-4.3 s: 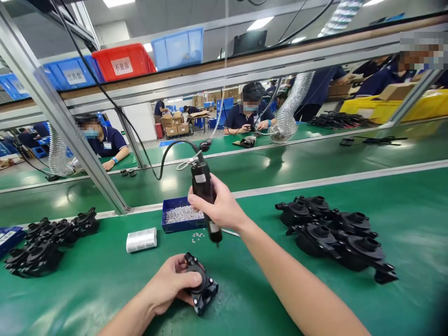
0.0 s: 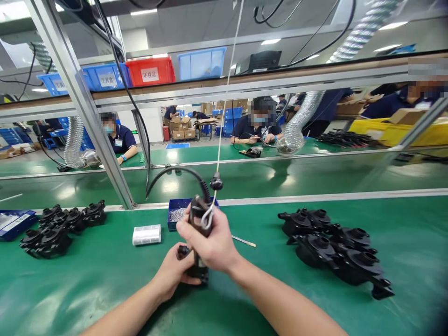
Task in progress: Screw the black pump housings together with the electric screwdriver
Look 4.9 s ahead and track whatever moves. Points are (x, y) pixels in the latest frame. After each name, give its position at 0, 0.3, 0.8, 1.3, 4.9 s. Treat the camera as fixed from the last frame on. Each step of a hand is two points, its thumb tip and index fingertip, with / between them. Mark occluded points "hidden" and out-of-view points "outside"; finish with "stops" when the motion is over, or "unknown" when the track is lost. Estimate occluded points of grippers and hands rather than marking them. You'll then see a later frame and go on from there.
black electric screwdriver: (199, 229) (229, 195) (227, 196) (227, 197) (233, 205)
black pump housing: hidden (204, 282) (200, 263) (199, 276) hidden
right hand: (180, 221)/(191, 218) (212, 188)/(220, 187) (213, 188)/(218, 186) (209, 186)/(217, 183) unknown

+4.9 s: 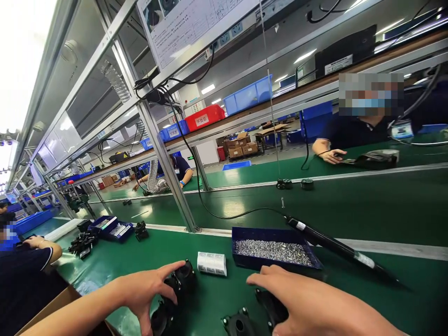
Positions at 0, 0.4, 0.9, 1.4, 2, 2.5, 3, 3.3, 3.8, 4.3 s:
black pump housing: hidden hidden hidden outside outside outside outside (299, 332) outside outside
black pump housing: (240, 326) (240, 326) (245, 329) outside (218, 276) stops
black pump housing: (181, 279) (196, 276) stops
black pump housing: (167, 301) (176, 296) (176, 280) stops
black pump housing: (158, 322) (160, 315) (160, 291) stops
left hand: outside/(178, 307) outside/(183, 290) (170, 311)/(185, 261) outside/(268, 335) (264, 294)/(281, 305) (262, 293)/(271, 311) (255, 294)/(266, 298) (280, 294)/(278, 312) (283, 293)/(281, 316) (276, 284)/(275, 314)

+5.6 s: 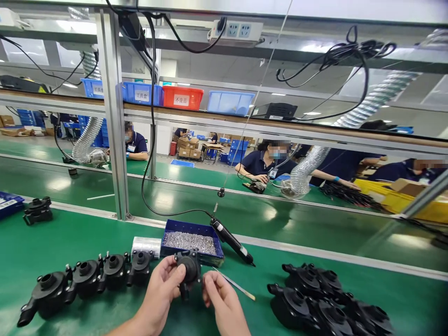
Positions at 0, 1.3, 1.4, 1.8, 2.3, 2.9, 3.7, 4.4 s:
black electric screwdriver: (232, 241) (232, 241) (232, 241) (232, 241) (227, 234) (234, 245) (220, 264) (216, 269)
black pump housing: (188, 271) (187, 267) (187, 266) (189, 279) (198, 310) (203, 323) (199, 307) (196, 307)
left hand: (185, 262)/(184, 261) (188, 272)/(185, 253) (188, 273)/(186, 253) (193, 271)/(189, 266) (208, 296)/(197, 297) (213, 304)/(200, 304) (202, 282)/(192, 287) (202, 281)/(192, 287)
right hand: (207, 272)/(202, 285) (195, 286)/(195, 288) (193, 289)/(195, 289) (195, 294)/(204, 303) (221, 236)/(222, 224) (220, 229)/(228, 222) (200, 261)/(206, 253) (195, 261)/(204, 256)

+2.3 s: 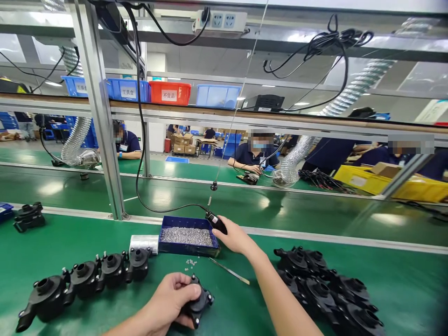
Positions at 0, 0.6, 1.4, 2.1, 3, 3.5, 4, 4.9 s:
black electric screwdriver: (221, 227) (225, 236) (211, 254) (208, 260) (213, 244) (214, 246) (215, 243) (225, 240)
black pump housing: (196, 301) (200, 308) (195, 295) (192, 296) (200, 310) (200, 313) (201, 310) (191, 291)
left hand: (204, 286)/(195, 288) (209, 293)/(197, 294) (198, 273)/(189, 279) (198, 273)/(189, 279) (208, 296)/(198, 297) (210, 297)/(197, 299) (211, 307)/(194, 300) (198, 280)/(188, 278)
right hand: (216, 229)/(216, 218) (211, 222)/(219, 215) (192, 254)/(198, 246) (188, 254)/(197, 249) (193, 241)/(202, 233) (194, 239)/(204, 232) (190, 240)/(199, 237) (228, 229)/(209, 215)

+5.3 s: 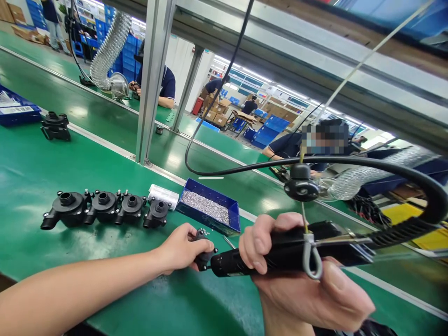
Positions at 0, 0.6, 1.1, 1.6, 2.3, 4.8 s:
black electric screwdriver: (290, 252) (275, 249) (305, 243) (282, 240) (275, 240) (272, 257)
black pump housing: (203, 250) (202, 250) (208, 278) (211, 280) (211, 278) (203, 259)
left hand: (214, 244)/(201, 237) (212, 244)/(200, 237) (220, 271)/(206, 261) (219, 276)/(207, 262) (221, 276)/(205, 261) (215, 250)/(203, 246)
right hand: (337, 260)/(289, 230) (235, 231)/(256, 223) (368, 254)/(312, 212) (318, 248)/(275, 214) (244, 216)/(262, 217) (244, 247)/(258, 247)

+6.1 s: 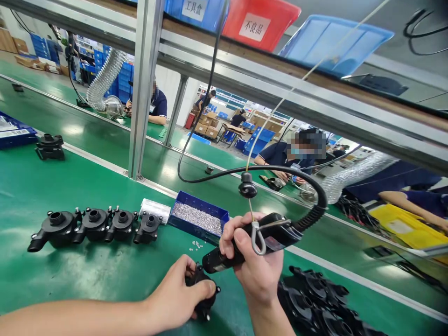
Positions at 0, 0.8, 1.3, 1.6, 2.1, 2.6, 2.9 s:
black electric screwdriver: (249, 243) (242, 210) (240, 224) stops
black pump housing: (202, 291) (203, 294) (203, 294) (203, 294) (210, 309) (204, 303) (208, 295)
left hand: (212, 285)/(199, 278) (192, 252)/(192, 251) (183, 253)/(185, 258) (188, 274)/(186, 278) (186, 293)/(184, 293) (199, 296)/(181, 293) (207, 309)/(185, 294)
right hand: (233, 227)/(242, 223) (236, 205)/(242, 210) (201, 253)/(194, 252) (203, 254)/(201, 260) (223, 276)/(213, 284) (222, 277)/(212, 278) (223, 272)/(214, 271)

